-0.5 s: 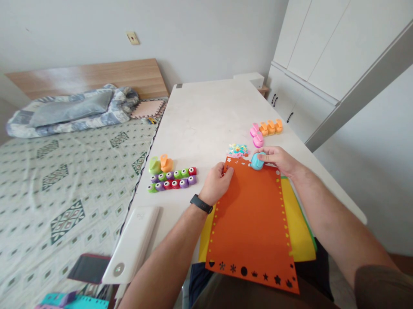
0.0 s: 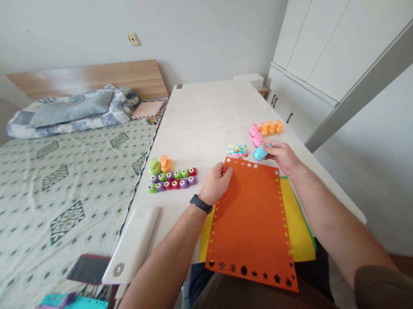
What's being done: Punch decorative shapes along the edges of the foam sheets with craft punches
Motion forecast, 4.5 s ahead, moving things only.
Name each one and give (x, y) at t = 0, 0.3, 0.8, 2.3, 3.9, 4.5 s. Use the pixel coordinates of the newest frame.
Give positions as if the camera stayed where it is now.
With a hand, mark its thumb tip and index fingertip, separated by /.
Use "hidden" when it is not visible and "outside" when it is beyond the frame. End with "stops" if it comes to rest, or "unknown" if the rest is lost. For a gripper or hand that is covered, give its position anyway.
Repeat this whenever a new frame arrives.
blue craft punch: (260, 153) (263, 146) (256, 146) (266, 143) stops
right hand: (263, 146)/(260, 147) (264, 144)/(263, 139) (255, 151)/(256, 142) (273, 135)/(260, 146) (271, 134)/(276, 139) (264, 137)/(270, 139)

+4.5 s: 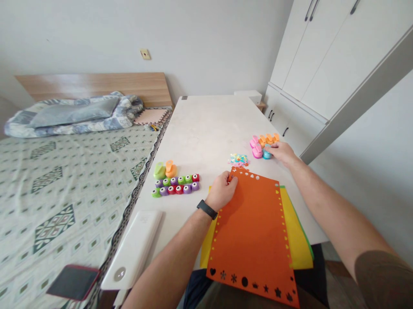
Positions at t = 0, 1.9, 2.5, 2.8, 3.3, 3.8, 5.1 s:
orange foam sheet: (251, 227) hidden (252, 228) (253, 228) (252, 219) stops
orange craft punch: (170, 169) (186, 153) (256, 162) (258, 162) (261, 165) (258, 170) (259, 172)
right hand: (264, 148)/(269, 150) (189, 149)/(193, 148) (264, 158)/(261, 154) (267, 158)/(263, 155) (265, 160)/(261, 159) (260, 167)/(257, 164) (259, 171)/(255, 166)

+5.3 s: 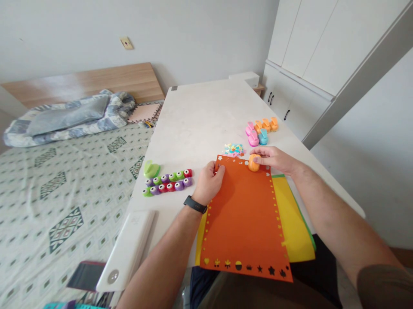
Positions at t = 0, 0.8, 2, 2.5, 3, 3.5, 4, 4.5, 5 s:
orange craft punch: (254, 162) (254, 162) (254, 162) (254, 163) (256, 162) (257, 156) (263, 147) (260, 141) (257, 144)
right hand: (253, 161)/(250, 156) (253, 160)/(250, 157) (253, 160)/(252, 156) (253, 160)/(252, 156) (253, 160)/(252, 155) (256, 151)/(255, 149) (264, 141)/(263, 140) (262, 143)/(264, 134) (258, 144)/(261, 137)

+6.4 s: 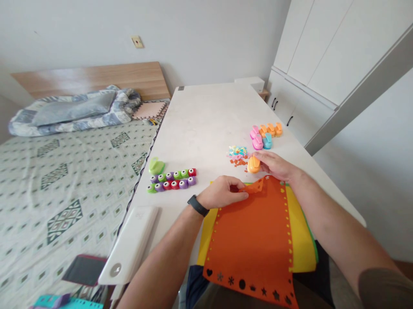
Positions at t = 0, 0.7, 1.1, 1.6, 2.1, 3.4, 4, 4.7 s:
orange craft punch: (254, 164) (251, 170) (258, 161) (264, 147) (283, 144) (274, 143) (273, 138) hidden
right hand: (256, 152)/(251, 158) (250, 155)/(247, 165) (260, 147)/(255, 156) (274, 135)/(266, 142) (287, 133)/(287, 139) (271, 134)/(275, 139) (264, 140)/(276, 135) (266, 137)/(277, 134)

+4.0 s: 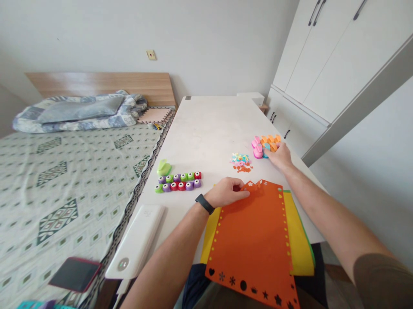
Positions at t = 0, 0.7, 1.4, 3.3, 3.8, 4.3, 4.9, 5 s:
orange foam sheet: (252, 236) (251, 237) (251, 236) (251, 242) (250, 239) (249, 236) (251, 224) (251, 221)
light green craft punch: (164, 167) (164, 167) (164, 167) (164, 167) (163, 169) (179, 152) (264, 158) (266, 160)
left hand: (251, 193)/(242, 197) (251, 194)/(242, 197) (250, 194)/(241, 197) (245, 184)/(250, 179) unknown
right hand: (265, 149)/(275, 146) (267, 146)/(277, 145) (258, 153)/(272, 140) (170, 163)/(176, 156) (155, 170)/(161, 166) (178, 148)/(183, 147) (273, 149)/(261, 151) (274, 151)/(262, 152)

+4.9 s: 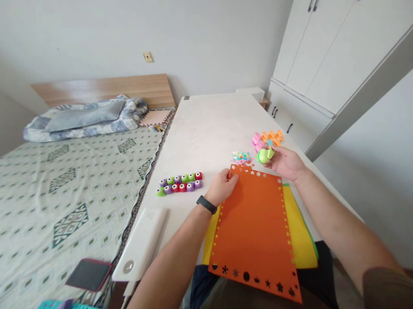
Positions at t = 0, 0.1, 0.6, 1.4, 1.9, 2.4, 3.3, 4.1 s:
orange foam sheet: (254, 224) (253, 221) (254, 216) (252, 210) stops
light green craft punch: (265, 155) (267, 157) (269, 157) (265, 167) stops
left hand: (238, 176)/(232, 181) (237, 174)/(231, 180) (237, 172)/(232, 178) (234, 170)/(229, 174) stops
right hand: (273, 146)/(261, 148) (274, 148)/(262, 149) (276, 149)/(268, 150) (266, 157)/(260, 159) (262, 170)/(258, 161) (263, 166)/(259, 160) (264, 166)/(261, 162) (265, 168)/(262, 163)

